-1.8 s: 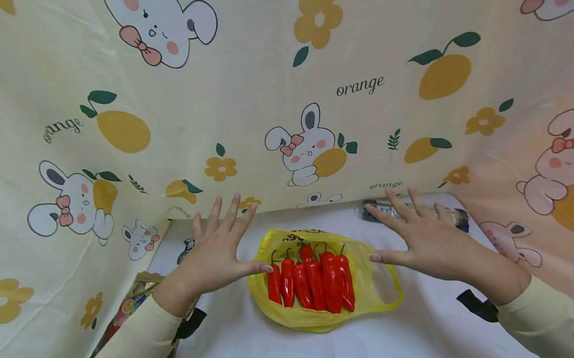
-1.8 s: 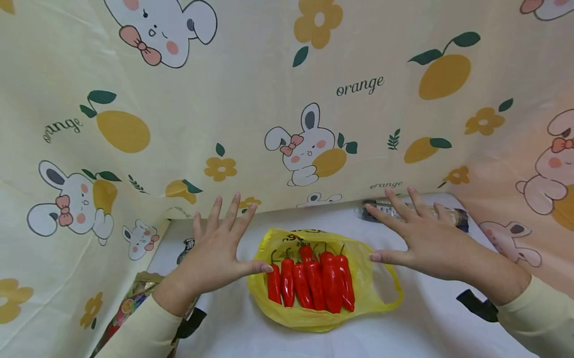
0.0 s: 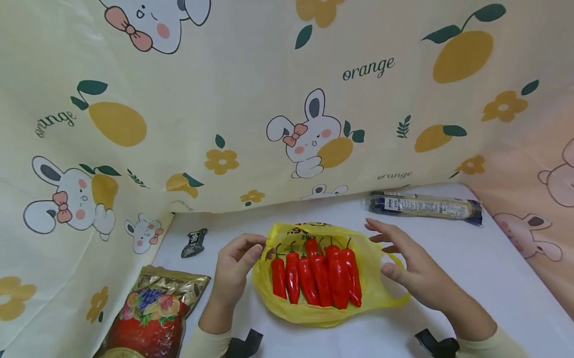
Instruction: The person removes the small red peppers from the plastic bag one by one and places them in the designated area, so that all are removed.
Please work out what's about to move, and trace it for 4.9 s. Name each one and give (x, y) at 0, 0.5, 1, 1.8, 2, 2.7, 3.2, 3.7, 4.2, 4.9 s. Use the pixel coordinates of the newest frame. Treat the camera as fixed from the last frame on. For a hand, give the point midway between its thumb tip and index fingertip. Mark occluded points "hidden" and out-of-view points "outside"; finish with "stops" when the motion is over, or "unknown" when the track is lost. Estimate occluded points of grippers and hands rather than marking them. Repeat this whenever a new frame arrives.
small red pepper: (338, 278) (338, 278) (338, 278) (338, 281) (338, 279) (335, 269) (341, 251) (365, 227) (397, 221) (391, 237)
left hand: (271, 242) (282, 236) (277, 232) stops
right hand: (375, 239) (349, 254) (334, 266) (335, 264) (333, 268) (334, 265) (348, 243) (378, 223) (408, 213) (395, 234)

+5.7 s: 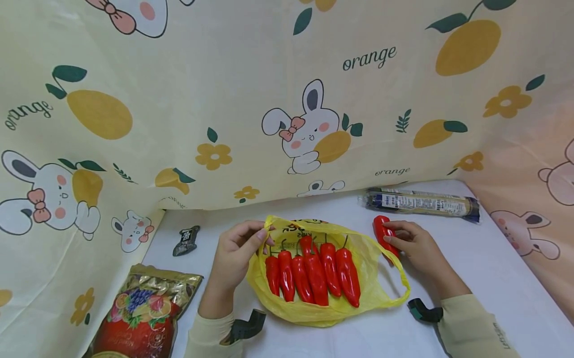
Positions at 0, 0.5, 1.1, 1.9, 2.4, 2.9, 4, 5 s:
right hand: (388, 231) (397, 226) (408, 214) (389, 218) (360, 234) (332, 256) (308, 283) (320, 263)

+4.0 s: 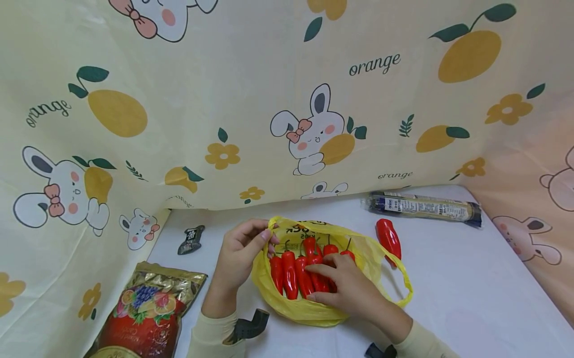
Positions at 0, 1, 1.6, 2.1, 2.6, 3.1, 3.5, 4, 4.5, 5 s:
small red pepper: (318, 277) (323, 271) (338, 264) (373, 239) (399, 227) (414, 230) (416, 242) (410, 247) (406, 248) (404, 246)
right hand: (311, 283) (324, 263) (342, 255) (379, 229) (404, 216) (419, 218) (418, 229) (411, 236) stops

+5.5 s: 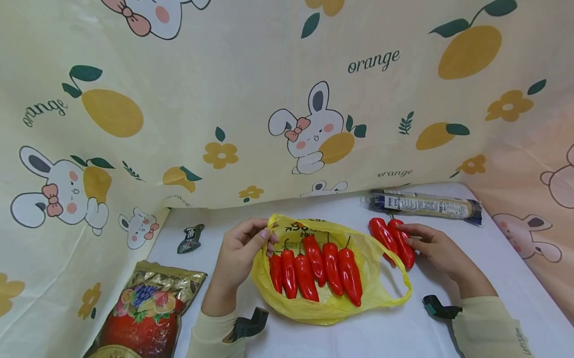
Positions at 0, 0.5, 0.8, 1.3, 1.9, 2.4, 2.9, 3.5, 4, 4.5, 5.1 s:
right hand: (404, 234) (403, 233) (402, 234) (405, 229) (411, 211) (411, 211) (387, 225) (355, 251) (345, 262) (341, 274) (341, 272)

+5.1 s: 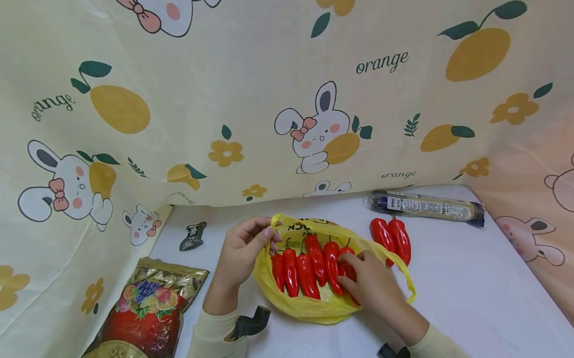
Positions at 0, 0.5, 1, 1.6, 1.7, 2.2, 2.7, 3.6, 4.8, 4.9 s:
small red pepper: (350, 274) (347, 275) (344, 278) (360, 275) (365, 272) (395, 256) (412, 242) (418, 248) (416, 244) (416, 244)
right hand: (343, 272) (341, 268) (343, 269) (362, 266) (367, 263) (398, 245) (417, 227) (423, 233) (422, 228) (424, 226)

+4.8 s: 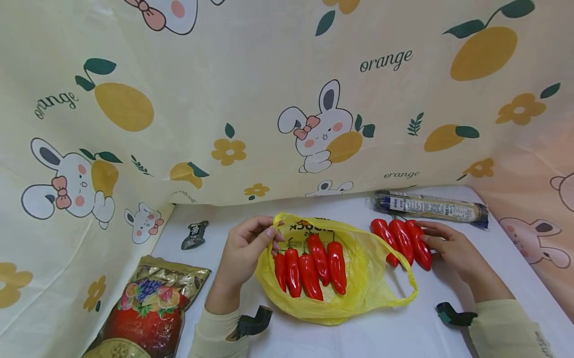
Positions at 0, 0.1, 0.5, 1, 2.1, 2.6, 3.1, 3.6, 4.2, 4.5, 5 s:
right hand: (425, 229) (427, 227) (437, 213) (424, 208) (351, 250) (337, 256) (333, 265) (335, 270) (339, 264) (338, 265) (347, 266)

